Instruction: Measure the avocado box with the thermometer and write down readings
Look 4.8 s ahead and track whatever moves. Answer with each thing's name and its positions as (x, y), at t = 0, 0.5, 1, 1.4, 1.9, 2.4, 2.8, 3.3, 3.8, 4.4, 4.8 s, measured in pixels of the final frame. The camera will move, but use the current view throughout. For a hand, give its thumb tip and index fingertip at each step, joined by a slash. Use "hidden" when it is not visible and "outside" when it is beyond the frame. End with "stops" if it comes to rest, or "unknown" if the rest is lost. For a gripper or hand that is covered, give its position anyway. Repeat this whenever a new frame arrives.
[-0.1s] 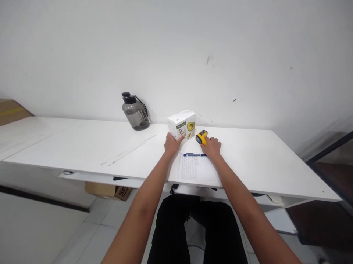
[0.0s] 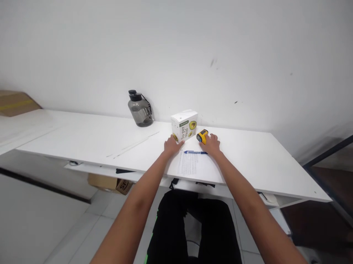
blue pen: (195, 152) (194, 144) (213, 153) (208, 154) stops
left hand: (184, 141)/(176, 137) (181, 149)/(175, 143) stops
right hand: (201, 142)/(206, 134) (200, 149)/(199, 149) (200, 150)/(200, 158) (197, 155)/(201, 162) (198, 156)/(201, 161) (198, 157)/(201, 162) (198, 155)/(203, 160) stops

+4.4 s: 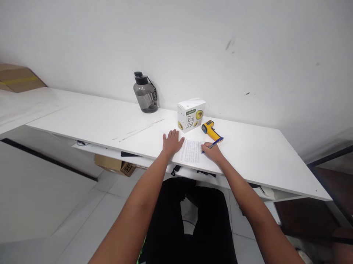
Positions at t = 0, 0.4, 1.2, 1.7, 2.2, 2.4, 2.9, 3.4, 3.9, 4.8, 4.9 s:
white avocado box: (191, 115) (191, 115) (191, 115) (189, 114) (188, 109) (188, 110) (190, 113) (189, 112) (192, 115) stops
yellow infrared thermometer: (211, 130) (211, 130) (211, 130) (206, 128) (213, 121) (221, 118) (205, 124) (208, 123) stops
blue pen: (213, 144) (214, 143) (211, 149) (189, 146) stops
right hand: (202, 146)/(206, 152) (203, 144)/(205, 150) (206, 139)/(204, 139) (206, 135)/(206, 126) (211, 125)/(220, 122) (211, 124)/(214, 122) (204, 135)/(203, 126) (204, 132)/(206, 125) (209, 134)/(207, 127) (207, 131)/(208, 126) (207, 131)/(208, 126)

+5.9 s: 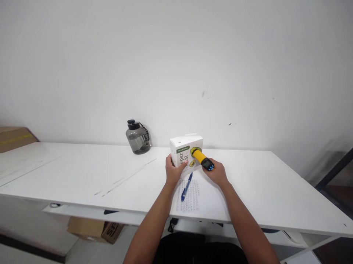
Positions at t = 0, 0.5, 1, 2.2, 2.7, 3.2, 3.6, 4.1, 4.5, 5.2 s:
yellow infrared thermometer: (204, 160) (203, 160) (209, 153) (211, 154) (212, 155) (202, 159) (203, 162) (205, 165) stops
blue pen: (186, 187) (186, 187) (186, 187) (186, 187) (186, 187) (186, 187) (186, 187) (186, 186) (196, 154) (217, 191)
right hand: (204, 167)/(202, 161) (203, 167)/(202, 160) (205, 160)/(216, 150) (208, 158)/(214, 152) (208, 159)/(214, 153) (203, 166)/(208, 156) (203, 167)/(205, 162) (192, 181)/(186, 180) (201, 166)/(201, 156) (206, 185)/(204, 188)

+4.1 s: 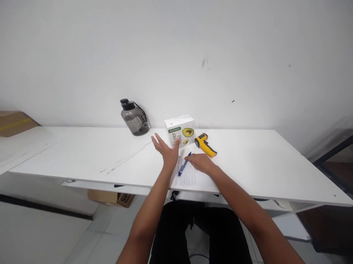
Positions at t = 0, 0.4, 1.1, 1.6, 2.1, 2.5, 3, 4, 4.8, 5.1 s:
blue pen: (184, 164) (193, 133) (214, 166) stops
left hand: (177, 140)/(157, 134) (192, 158)/(186, 147) (197, 161)/(190, 147) (197, 160)/(191, 148) stops
right hand: (190, 160)/(184, 159) (199, 146)/(199, 137) (203, 164)/(201, 166) (203, 168)/(200, 172) (202, 168)/(201, 172) (203, 169)/(201, 173) (202, 168)/(201, 173) (203, 167)/(203, 172) (203, 165)/(202, 170) (202, 161)/(201, 168)

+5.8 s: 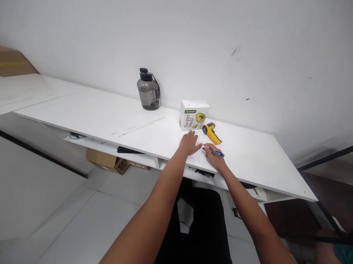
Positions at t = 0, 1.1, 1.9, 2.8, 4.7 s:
white avocado box: (194, 115) (194, 115) (194, 115) (194, 115) (186, 113)
yellow infrared thermometer: (211, 132) (211, 132) (211, 132) (210, 130) (198, 125)
blue pen: (213, 151) (206, 139) (211, 139) (208, 136) (208, 136)
left hand: (202, 144)/(197, 136) (202, 144)/(198, 133) (202, 144)/(197, 133) (199, 144)/(197, 136) (178, 115)/(175, 112)
right hand: (205, 146)/(203, 147) (212, 144)/(213, 139) (213, 145)/(212, 139) (211, 134)/(211, 132) (198, 134)/(199, 125)

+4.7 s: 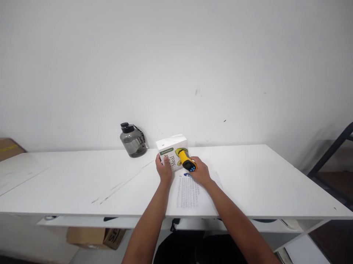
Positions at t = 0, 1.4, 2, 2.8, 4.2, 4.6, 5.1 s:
yellow infrared thermometer: (186, 161) (187, 161) (187, 161) (196, 154) (202, 153) (198, 154) (197, 158)
right hand: (190, 170)/(189, 159) (189, 168)/(189, 162) (189, 167)/(189, 162) (195, 162)/(197, 155) (199, 158)/(201, 158) (197, 161)/(202, 153) (200, 166)/(197, 159)

